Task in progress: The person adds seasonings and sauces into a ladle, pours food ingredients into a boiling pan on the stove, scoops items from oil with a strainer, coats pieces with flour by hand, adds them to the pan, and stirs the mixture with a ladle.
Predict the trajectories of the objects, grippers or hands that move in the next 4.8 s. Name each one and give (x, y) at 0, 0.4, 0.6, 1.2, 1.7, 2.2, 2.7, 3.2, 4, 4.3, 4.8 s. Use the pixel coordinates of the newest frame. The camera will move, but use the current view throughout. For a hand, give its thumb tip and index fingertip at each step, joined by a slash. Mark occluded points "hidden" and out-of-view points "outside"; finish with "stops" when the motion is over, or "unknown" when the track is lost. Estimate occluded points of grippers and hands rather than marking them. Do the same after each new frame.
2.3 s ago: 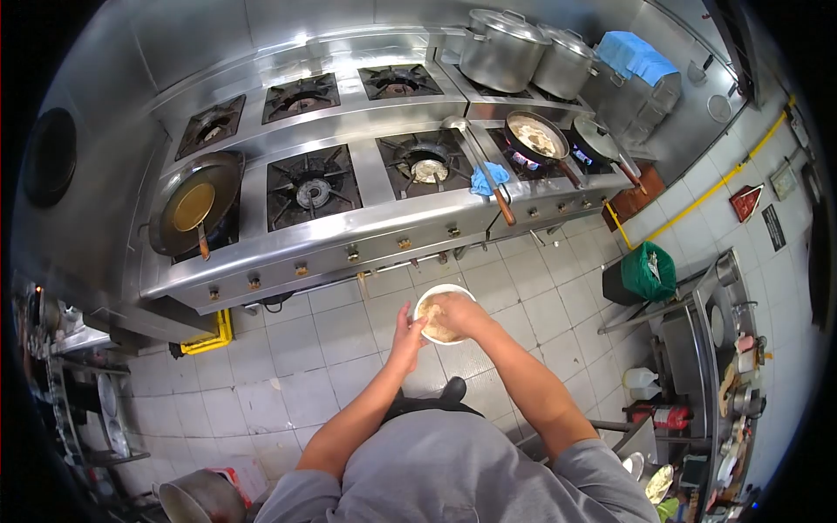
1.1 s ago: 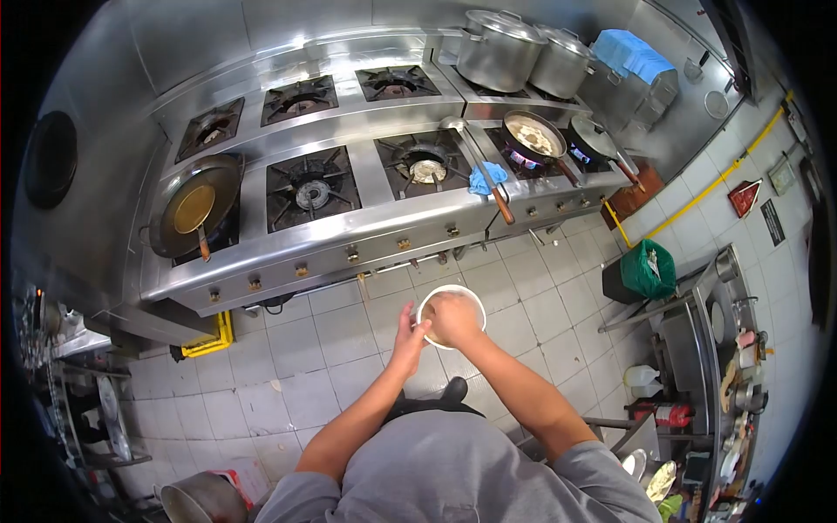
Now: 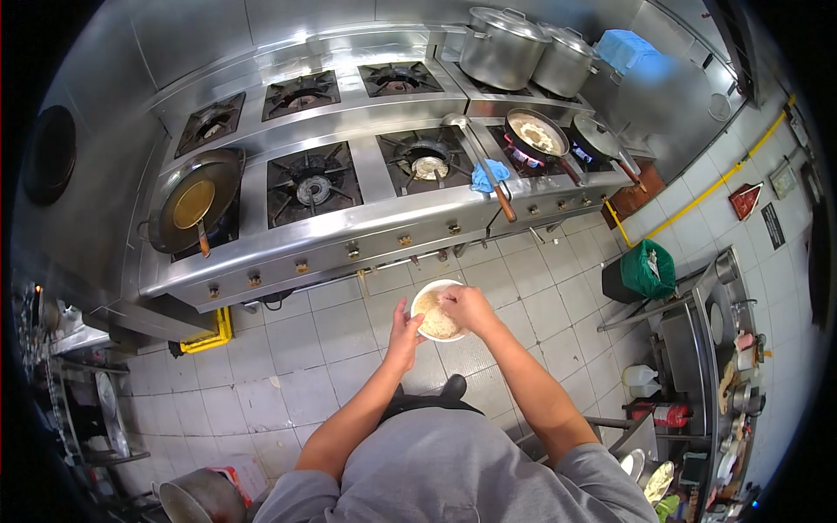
white bowl: (442, 310) (445, 311) (447, 312) (460, 317) (454, 317) (455, 319) (460, 320) (460, 320) (478, 322) (504, 332) (564, 303)
left hand: (420, 313)/(407, 297) (423, 312)/(410, 296) (424, 313)/(411, 297) (435, 316)/(421, 300) (433, 318)/(417, 300) (433, 319)/(414, 302) (434, 320)/(421, 303) (436, 319)/(422, 302) (453, 320)/(439, 302) (487, 322)/(469, 308) (554, 292)/(536, 283)
right hand: (443, 297)/(443, 294) (446, 298)/(452, 299) (449, 298)/(452, 296) (448, 316)/(441, 299) (445, 302)/(454, 304) (446, 325)/(460, 306) (458, 317)/(455, 306) (444, 314)/(457, 315) (456, 332)/(466, 310) (483, 326)/(494, 316) (550, 296)/(555, 293)

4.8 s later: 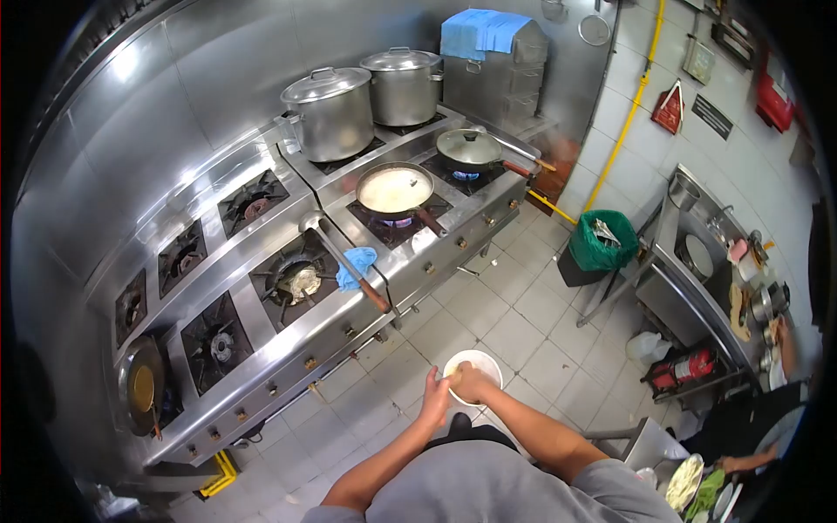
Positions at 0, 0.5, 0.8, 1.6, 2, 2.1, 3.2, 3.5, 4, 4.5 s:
white bowl: (472, 377) (468, 345) (442, 315) (395, 269) (385, 259) (385, 257) (382, 197) (376, 198) (376, 250) (376, 275)
handful of flour-coated pieces: hidden hidden hidden hidden hidden hidden (373, 171) (381, 128) (378, 161) (389, 155)
left hand: (450, 375)/(435, 366) (448, 345)/(430, 341) (425, 323)/(408, 321) (375, 277)/(360, 279) (367, 268)/(353, 276) (370, 268)/(356, 276) (370, 203)/(362, 214) (363, 202)/(359, 210) (365, 262)/(365, 261) (367, 287)/(365, 286)
right hand: (449, 379)/(462, 366) (443, 350)/(453, 336) (420, 327)/(423, 312) (379, 283)/(377, 279) (375, 279)/(371, 272) (375, 277)/(369, 270) (374, 179)/(365, 174) (378, 133)/(374, 129) (378, 162)/(369, 161) (381, 155)/(388, 158)

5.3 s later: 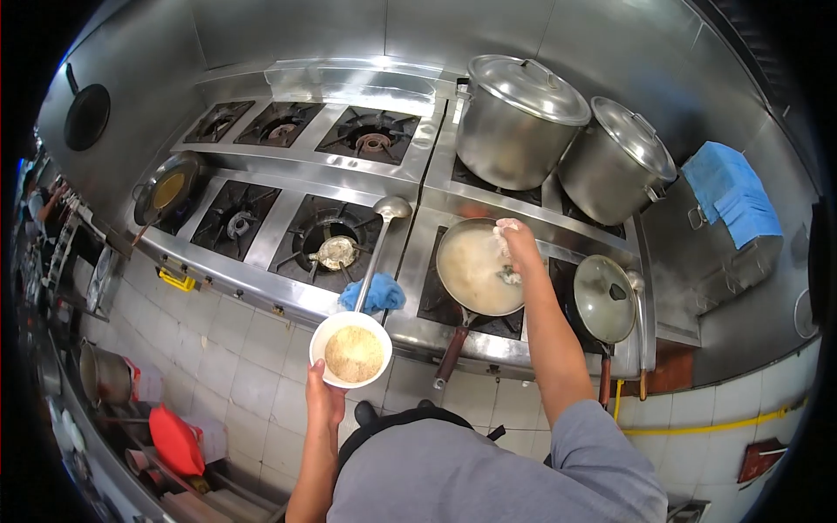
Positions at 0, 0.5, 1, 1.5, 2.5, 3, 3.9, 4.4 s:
white bowl: (351, 349) (358, 348) (357, 348) (358, 348) (361, 350) (364, 349) (367, 349) (371, 346)
handful of flour-coated pieces: (504, 234) (514, 247) (509, 243) (510, 251) (511, 248) (517, 252) (494, 291) (494, 291)
left hand: (319, 358)/(326, 344) (327, 356)/(335, 343) (324, 354)/(336, 342) (325, 355)/(334, 343) (328, 356)/(339, 345) (334, 355)/(338, 341) stops
right hand: (504, 222)/(498, 220) (524, 214)/(514, 233) (509, 226)/(503, 226) (521, 220)/(509, 235) (512, 239)/(507, 231) (522, 233)/(511, 233) (525, 231)/(514, 239) (511, 234)/(515, 231)

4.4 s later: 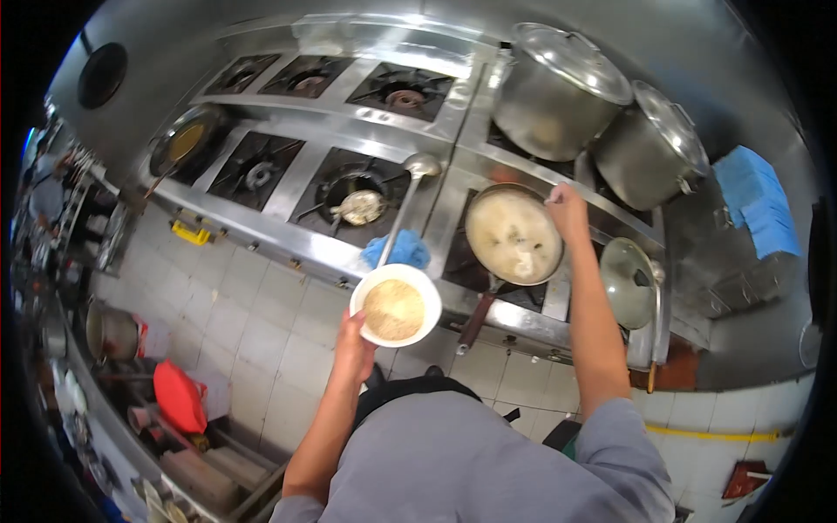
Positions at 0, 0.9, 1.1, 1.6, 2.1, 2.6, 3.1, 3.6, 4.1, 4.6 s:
white bowl: (395, 305) (404, 298) (406, 298) (398, 297) (406, 312) (403, 303) (408, 294) (449, 265) (420, 279) (385, 297)
handful of flour-coated pieces: hidden hidden hidden hidden hidden hidden (398, 287) (480, 230) (541, 210) (547, 214)
left hand: (361, 311)/(366, 295) (371, 302)/(372, 283) (371, 302)/(371, 283) (371, 306)/(362, 286) (371, 312)/(362, 297) (374, 306)/(361, 293) (381, 298)/(375, 284) (417, 265)/(414, 255) (389, 281)/(389, 268) (353, 302)/(358, 291)
right hand: (548, 202)/(552, 200) (398, 313)/(383, 297) (403, 316)/(385, 308) (409, 316)/(392, 293) (386, 331)/(396, 294) (376, 316)/(381, 294) (393, 293)/(394, 277) (469, 227)/(468, 216) (535, 201)/(534, 204) (549, 194)/(547, 207)

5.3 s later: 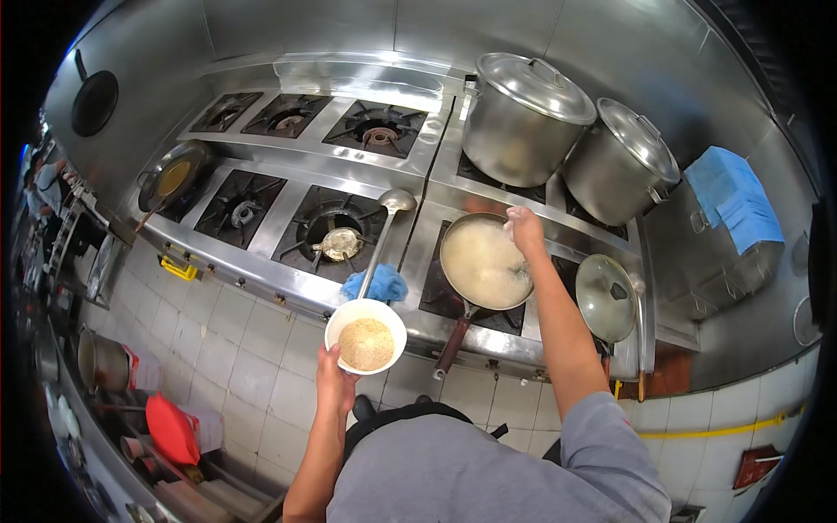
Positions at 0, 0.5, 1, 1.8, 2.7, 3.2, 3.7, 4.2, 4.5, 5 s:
white bowl: (365, 336) (370, 351) (377, 354) (275, 373) (166, 438) (164, 447) (164, 406) (182, 402) (187, 429) (216, 470)
translucent plastic flour bin: (195, 508) (195, 508) (195, 508) (195, 508) (195, 508) (195, 508) (209, 498) (222, 488) (230, 483) (245, 472)
left hand: (334, 343)/(339, 332) (340, 359)/(342, 347) (346, 361)/(348, 348) (252, 382)/(258, 366) (167, 453)/(174, 445) (175, 472)/(183, 468) (226, 494)/(234, 493) (238, 506)/(239, 505) (240, 492)/(245, 485) (243, 468)/(253, 466)
right hand: (511, 211)/(508, 212) (518, 209)/(517, 219) (525, 214)/(522, 216) (552, 195)/(554, 195) (153, 370)/(157, 371) (158, 431)/(158, 426) (157, 394)/(155, 392) (174, 392)/(172, 391) (178, 419)/(176, 418) (206, 465)/(207, 467)

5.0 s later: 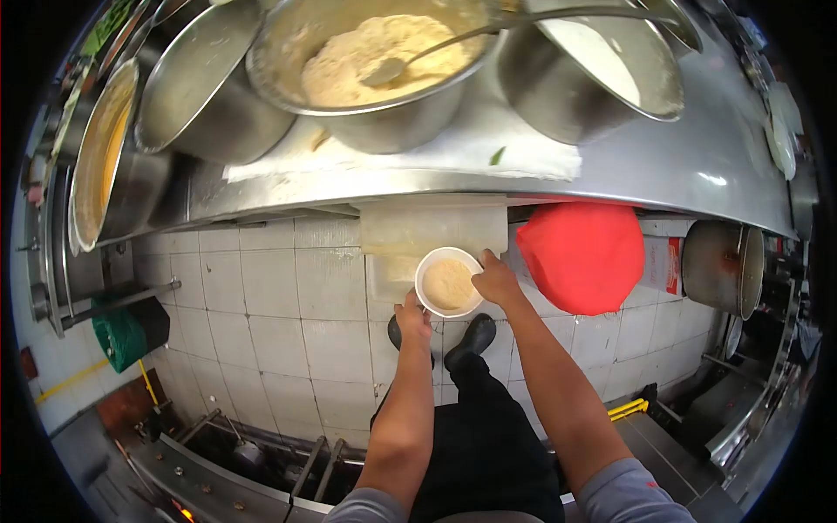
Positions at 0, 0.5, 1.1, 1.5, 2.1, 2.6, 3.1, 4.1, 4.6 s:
translucent plastic flour bin: (412, 275) (426, 290) (430, 277) (432, 227) (439, 211) (439, 211) hidden hidden hidden
translucent plastic bin lid: (433, 226) (433, 226) (434, 232) (429, 218) (415, 228) (415, 228) hidden hidden hidden
left hand: (414, 286)/(405, 285) (413, 317)/(404, 314) (424, 316)/(428, 311) (408, 281)/(407, 274) (364, 492)/(367, 491) (376, 490)/(372, 486) (325, 501)/(318, 498) (365, 491)/(373, 488) outside
right hand: (480, 274)/(482, 261) (477, 268)/(480, 257) (479, 253)/(471, 226) (482, 248)/(478, 217) (582, 319)/(579, 321) (342, 310)/(335, 303) (291, 329)/(298, 335) (167, 339)/(173, 335) (170, 334)/(176, 330)

